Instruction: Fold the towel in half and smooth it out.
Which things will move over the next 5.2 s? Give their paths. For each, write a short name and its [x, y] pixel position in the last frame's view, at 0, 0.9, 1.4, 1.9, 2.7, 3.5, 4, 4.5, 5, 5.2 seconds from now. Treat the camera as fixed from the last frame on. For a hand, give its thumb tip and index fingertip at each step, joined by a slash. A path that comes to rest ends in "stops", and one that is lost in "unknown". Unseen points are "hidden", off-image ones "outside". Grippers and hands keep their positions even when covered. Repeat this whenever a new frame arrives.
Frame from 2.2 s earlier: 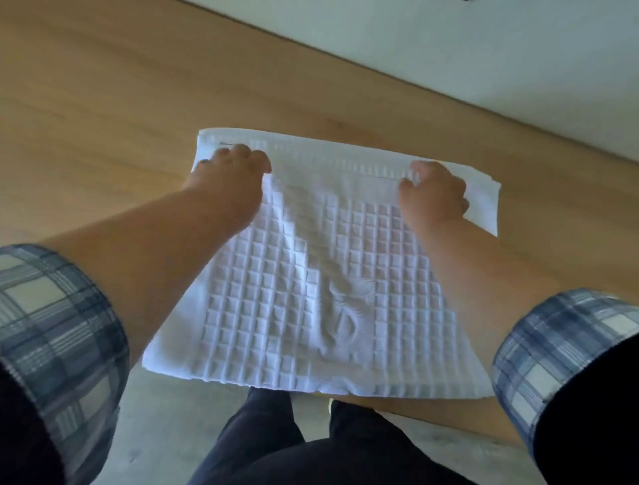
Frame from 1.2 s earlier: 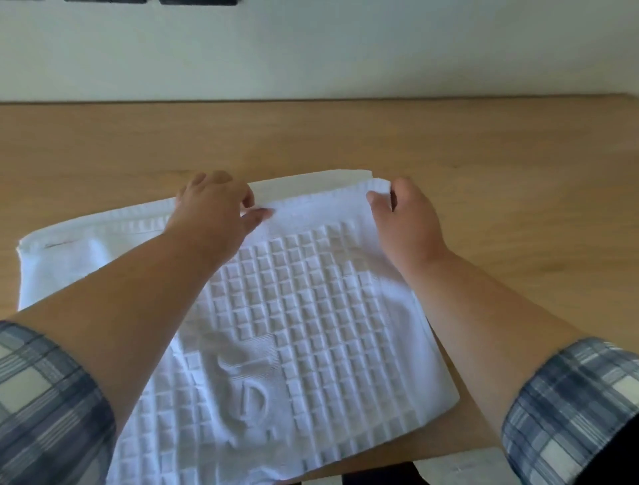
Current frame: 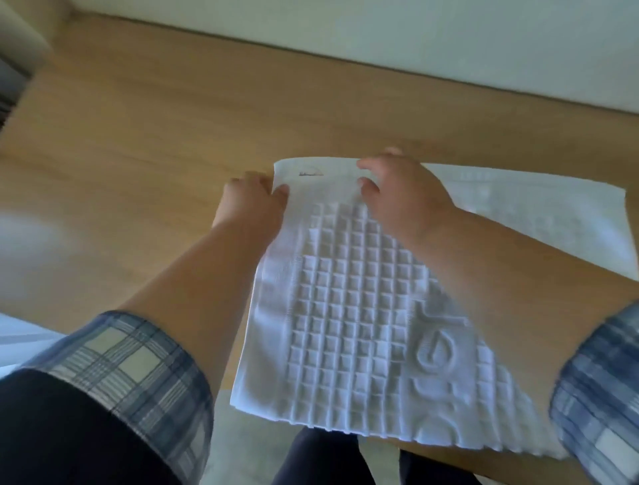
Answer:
white waffle-textured towel: [429, 295] [402, 286] [431, 281] stops
left hand: [280, 185]/[266, 191] [266, 153]/[261, 158] [337, 340]/[324, 284] [309, 186]/[295, 146] [432, 330]/[432, 278] [467, 396]/[468, 342] [302, 392]/[298, 334] [311, 406]/[322, 356] [300, 379]/[337, 354] [259, 375]/[313, 341]
right hand: [364, 177]/[361, 162] [340, 148]/[338, 144] [347, 281]/[344, 248] [333, 288]/[344, 242] [465, 275]/[481, 228] [508, 378]/[512, 319] [500, 434]/[540, 372] [545, 453]/[594, 405] [572, 462]/[623, 425] [627, 465]/[625, 434]

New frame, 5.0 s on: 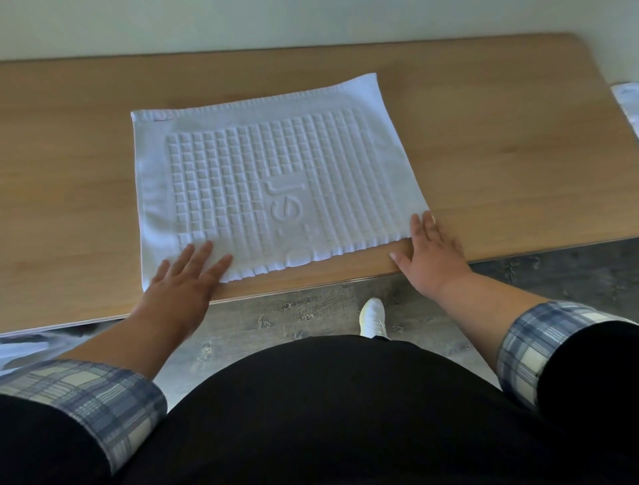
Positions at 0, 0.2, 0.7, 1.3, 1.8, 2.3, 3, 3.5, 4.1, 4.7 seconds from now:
white waffle-textured towel: [272, 180] [276, 180] [275, 178] [273, 177] [273, 144] stops
left hand: [208, 283]/[225, 248] [173, 293]/[204, 248] [131, 278]/[155, 258] [115, 228]/[121, 222] [84, 124]/[82, 140] [129, 105]/[120, 112] [209, 165]/[188, 140] [234, 204]/[215, 174] [339, 169]/[328, 140] [272, 178]/[250, 151]
right hand: [394, 249]/[414, 217] [420, 235]/[417, 221] [423, 228]/[425, 226] [436, 184]/[433, 187] [432, 93]/[432, 99] [392, 85]/[396, 86] [307, 143]/[317, 118] [363, 181]/[374, 156] [369, 128]/[370, 104] [321, 144]/[311, 121]

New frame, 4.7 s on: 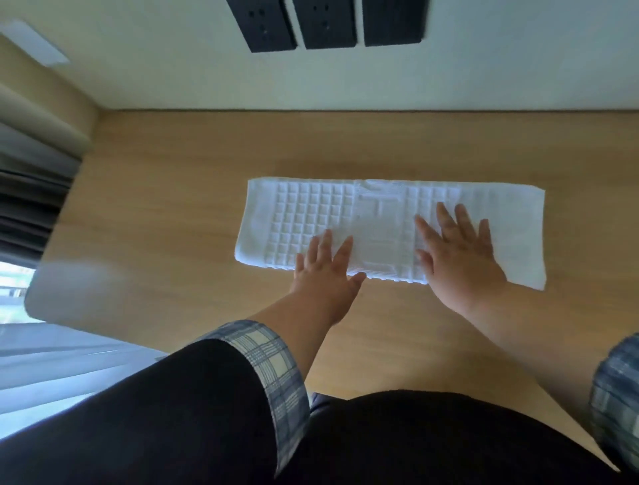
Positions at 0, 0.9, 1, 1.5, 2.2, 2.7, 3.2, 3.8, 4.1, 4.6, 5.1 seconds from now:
white waffle-textured towel: [384, 230] [384, 230] [384, 230] [384, 230] [373, 228] [364, 230] [244, 217] [180, 158] [175, 146] stops
left hand: [360, 270]/[345, 234] [303, 255]/[313, 219] [299, 266]/[307, 230] [316, 280]/[322, 237] [318, 255]/[317, 273] [281, 238]/[283, 239] [152, 217]/[153, 211] [114, 169]/[113, 172] [110, 159]/[113, 158] [139, 178]/[132, 149] [150, 186]/[145, 153]
right hand: [425, 247]/[421, 214] [331, 290]/[334, 251] [343, 286]/[359, 249] [449, 278]/[483, 253] [475, 266]/[473, 284] [453, 262]/[455, 245] [303, 250]/[317, 230] [226, 174]/[232, 165] [225, 157]/[232, 155] [184, 179]/[198, 149] [189, 199]/[206, 158]

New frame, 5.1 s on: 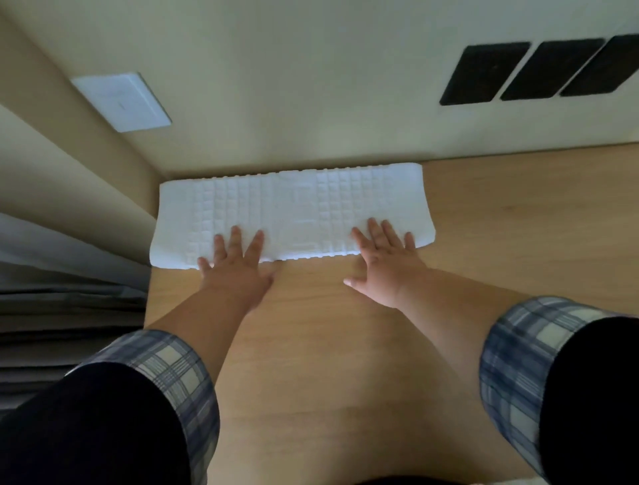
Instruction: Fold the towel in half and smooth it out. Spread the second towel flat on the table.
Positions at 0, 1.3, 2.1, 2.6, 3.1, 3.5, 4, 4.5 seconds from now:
left hand: [274, 269]/[257, 229] outside outside outside outside outside outside outside
right hand: [346, 276]/[356, 224] outside outside outside outside outside outside outside

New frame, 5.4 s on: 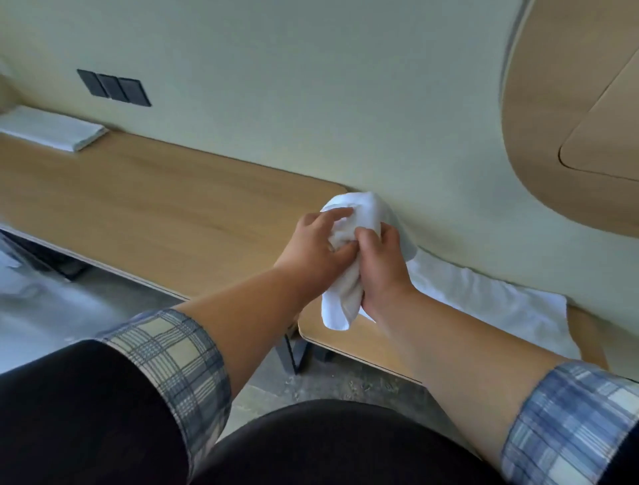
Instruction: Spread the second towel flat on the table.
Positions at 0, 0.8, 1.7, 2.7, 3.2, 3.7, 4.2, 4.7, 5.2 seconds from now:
smooth white hand towel: [357, 245] [24, 220] [99, 170] [67, 159] [51, 149] [99, 168] [187, 205] [168, 198] [168, 198]
left hand: [356, 242]/[351, 211] [35, 226]/[39, 193] [82, 189]/[89, 179] [70, 184]/[83, 180] [88, 153]/[101, 173] [154, 153]/[164, 147] [230, 214]/[243, 207] [194, 253]/[218, 233] [193, 251]/[218, 233]
right hand: [358, 234]/[359, 227] [36, 215]/[53, 207] [78, 192]/[106, 195] [77, 158]/[114, 161] [101, 153]/[104, 158] [146, 189]/[149, 195] [219, 265]/[225, 264] [219, 217]/[225, 208] [234, 213]/[270, 195]

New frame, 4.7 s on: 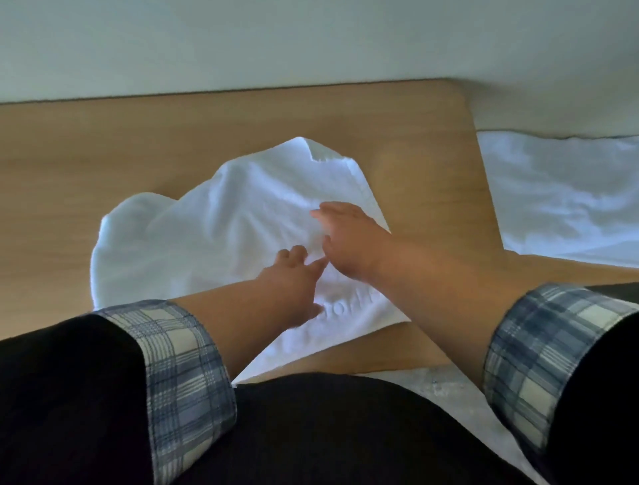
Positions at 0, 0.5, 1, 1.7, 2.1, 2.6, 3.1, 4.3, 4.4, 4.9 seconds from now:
smooth white hand towel: [245, 255] [245, 255] [245, 255] [128, 266] [87, 257] [105, 253] [110, 237] [106, 250] [90, 261] [96, 258]
left hand: [324, 306]/[326, 252] [313, 300]/[325, 251] [231, 256]/[236, 228] [72, 243]/[71, 247] [21, 216]/[66, 230] [34, 205]/[35, 211] outside/[0, 216] outside outside outside
right hand: [328, 232]/[316, 207] [324, 204]/[356, 146] [263, 231]/[277, 218] [86, 193]/[150, 184] [78, 183]/[64, 188] [103, 249]/[132, 217] outside/[33, 236] outside outside outside

